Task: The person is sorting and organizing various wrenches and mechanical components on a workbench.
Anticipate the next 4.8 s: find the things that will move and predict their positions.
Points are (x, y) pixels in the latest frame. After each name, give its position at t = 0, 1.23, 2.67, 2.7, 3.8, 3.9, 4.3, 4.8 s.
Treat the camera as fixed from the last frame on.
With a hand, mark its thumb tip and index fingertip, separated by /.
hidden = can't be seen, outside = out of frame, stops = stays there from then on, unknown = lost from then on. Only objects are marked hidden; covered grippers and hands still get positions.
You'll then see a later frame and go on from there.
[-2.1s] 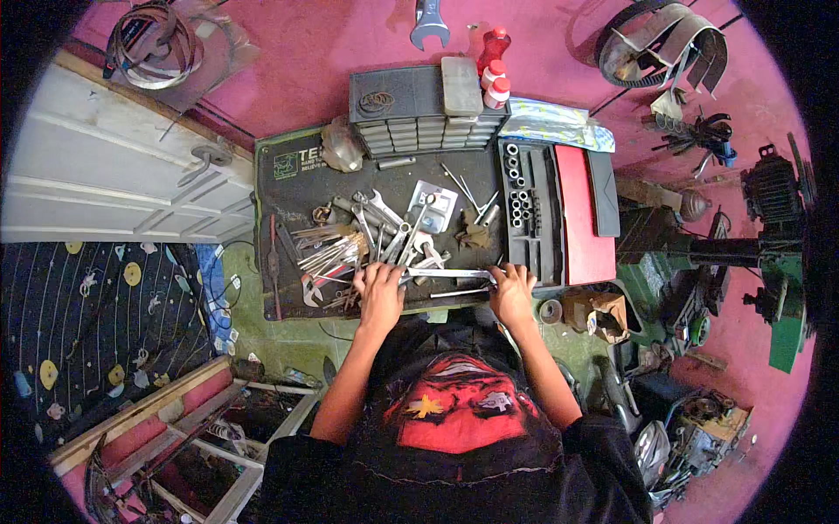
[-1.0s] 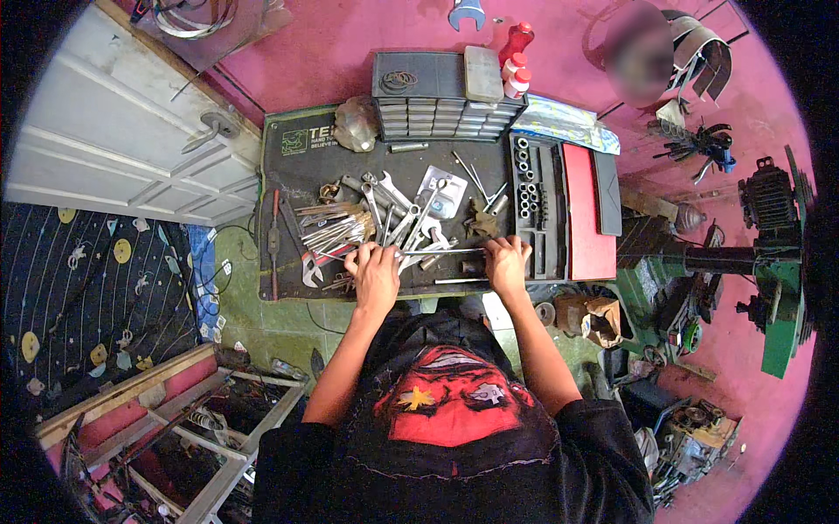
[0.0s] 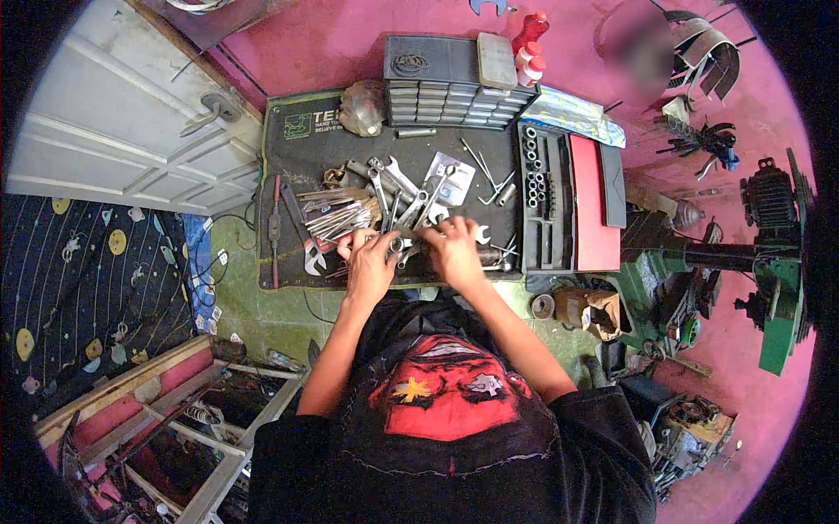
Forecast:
dirty brown cleaning scrap: (427, 232) (424, 233) (465, 226) (453, 227) (417, 235) (414, 234) (480, 228) (452, 227)
right hand: (436, 248)/(424, 230) (437, 260)/(429, 241) (462, 252)/(460, 236) (455, 254)/(452, 238) (424, 264)/(419, 250) (423, 264)/(418, 250) (486, 252)/(485, 237) (463, 256)/(460, 236)

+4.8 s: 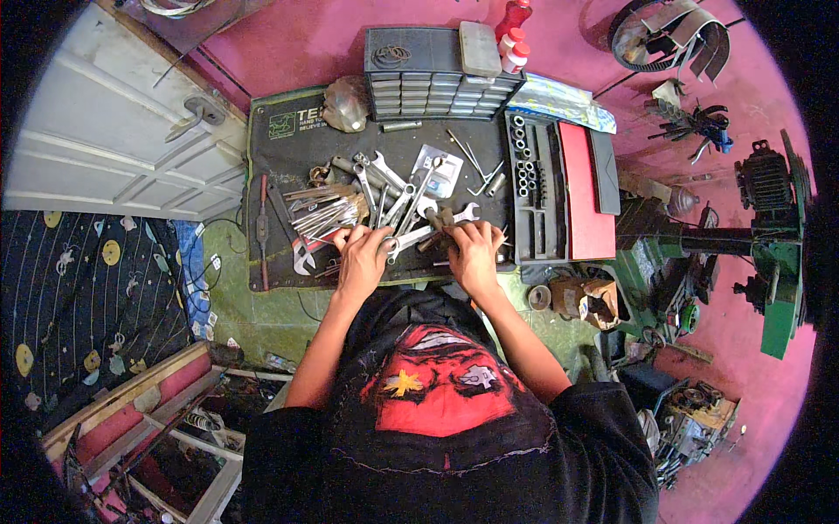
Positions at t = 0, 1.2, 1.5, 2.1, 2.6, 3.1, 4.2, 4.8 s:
large 22 mm combination wrench: (427, 231) (430, 227) (429, 230) (436, 227) (441, 213) (471, 177) outside outside
dirty brown cleaning scrap: (442, 220) (408, 222) (451, 212) (476, 206) hidden hidden hidden hidden
left hand: (393, 246)/(390, 234) (395, 252)/(386, 230) (394, 255)/(387, 233) (416, 249)/(404, 225) (433, 225)/(424, 209) (463, 202)/(458, 190) (560, 5)/outside (475, 1)/outside
right hand: (455, 249)/(451, 228) (417, 249)/(408, 231) (458, 236)/(452, 220) (453, 236)/(452, 215) (457, 223)/(453, 213) (479, 189)/(484, 178) outside outside

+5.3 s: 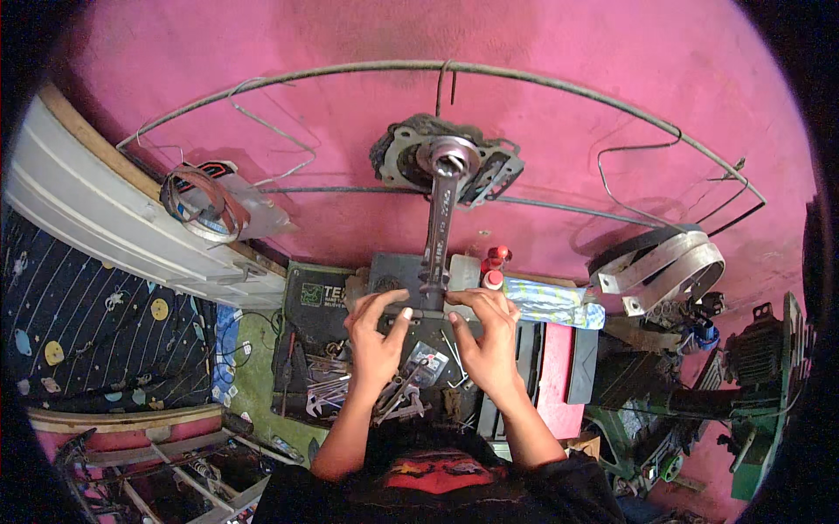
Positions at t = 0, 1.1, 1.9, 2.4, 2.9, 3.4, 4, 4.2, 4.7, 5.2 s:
dirty brown cleaning scrap: hidden (450, 406) (450, 406) (450, 406) (450, 406) (450, 406) (450, 406) (453, 400) (455, 395) (439, 377)
medium combination wrench: (403, 388) (403, 388) (400, 390) (410, 394) (417, 416) (438, 403) (448, 399) (441, 397) (439, 395) (436, 391)
left hand: (407, 312)/(402, 296) (383, 417)/(379, 409) (382, 414)/(379, 405) (390, 404)/(390, 401) (405, 402)/(405, 397) (437, 393)/(436, 386) (445, 384)/(444, 373) (443, 381)/(447, 370) (439, 370)/(442, 360) (433, 364)/(439, 354)
right hand: (456, 318)/(454, 299) (446, 414)/(447, 406) (438, 368)/(432, 349) (447, 368)/(443, 361) (443, 387)/(441, 380) (443, 392)/(443, 385) (465, 391)/(464, 379) (465, 402)/(462, 386) (463, 403)/(462, 391) (441, 382)/(439, 374)

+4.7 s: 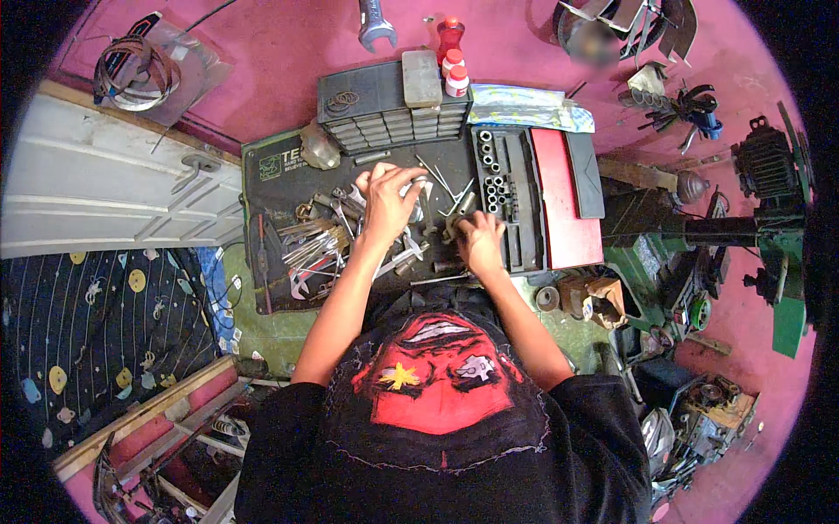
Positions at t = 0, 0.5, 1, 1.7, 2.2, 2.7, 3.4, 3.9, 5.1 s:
dirty brown cleaning scrap: (452, 228) (425, 197) (416, 201) (434, 225) (428, 222) (417, 206) (436, 221) (419, 209) (422, 202)
left hand: (423, 186)/(423, 173) (415, 182)/(418, 169) (412, 178)/(414, 168) (410, 175)/(411, 165) (406, 176)/(408, 164) (408, 180)/(412, 168) (405, 181)/(409, 170) (417, 184)/(410, 177) (416, 181)/(410, 175)
right hand: (464, 239)/(459, 224) (431, 207)/(424, 195) (430, 211)/(425, 201) (436, 230)/(429, 223) (434, 221)/(427, 210) (430, 212)/(428, 198) (446, 226)/(443, 212) (434, 216)/(430, 199) (431, 209)/(433, 199)

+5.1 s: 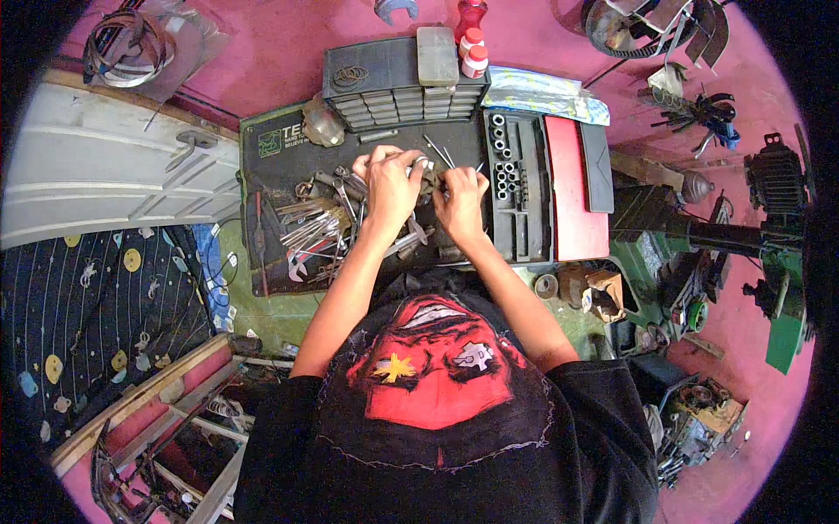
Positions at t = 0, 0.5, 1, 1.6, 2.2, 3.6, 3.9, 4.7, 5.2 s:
dirty brown cleaning scrap: (430, 186) (440, 201) (442, 206) (440, 193) (438, 188) hidden hidden hidden hidden
medium combination wrench: (427, 173) (439, 184) (435, 185) (436, 179) (437, 177) (446, 187) (457, 177) (461, 92) (451, 49)
left hand: (424, 164)/(419, 156) (435, 169)/(431, 162) (427, 167)/(423, 159) (430, 169)/(428, 163) (433, 172)/(429, 164) (444, 163)/(432, 160) (445, 167)/(432, 156) (445, 100)/(431, 100) (458, 1)/(435, 5)
right hand: (438, 193)/(441, 183) (453, 207)/(452, 195) (452, 210)/(452, 197) (448, 201)/(447, 185) (439, 196)/(442, 181) (440, 196)/(442, 181) (450, 180)/(451, 170) (448, 57)/(446, 40) outside

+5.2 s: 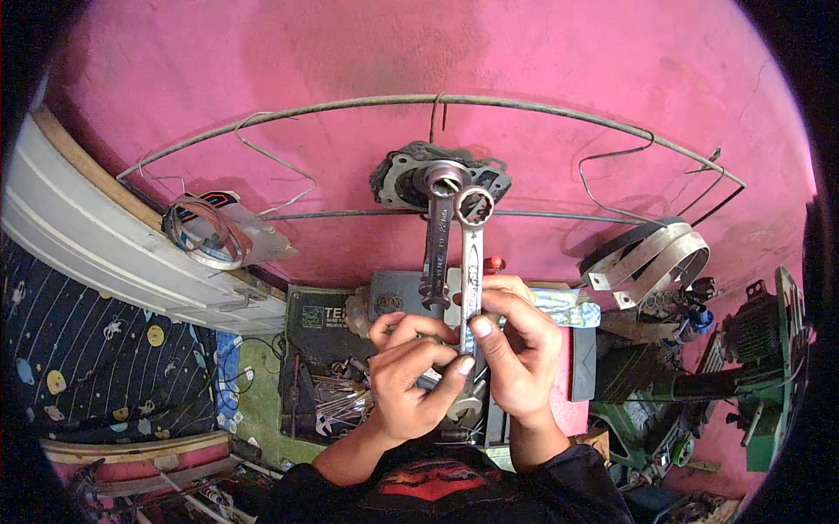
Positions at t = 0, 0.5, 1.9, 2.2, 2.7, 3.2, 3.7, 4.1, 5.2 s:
medium combination wrench: (471, 295) (447, 279) (425, 193) (425, 193) (425, 193) (425, 193) hidden hidden hidden
shorter steel combination wrench: hidden hidden (392, 407) (392, 407) (392, 407) (392, 407) (392, 407) (399, 400) (409, 411)
left hand: (471, 362)/(457, 363) (447, 319)/(438, 320) (377, 410)/(373, 406) (379, 437)/(372, 430) (384, 463)/(374, 454) (372, 449)/(368, 438) (388, 419)/(385, 412) (399, 417)/(396, 411) (422, 402)/(419, 393)
right hand: (467, 325)/(467, 301) (449, 290)/(453, 275) (488, 420)/(490, 412) (503, 428)/(509, 418) (499, 431)/(503, 417) (479, 452)/(485, 437) (434, 422)/(433, 410) (427, 386)/(422, 372) (424, 404)/(416, 397)

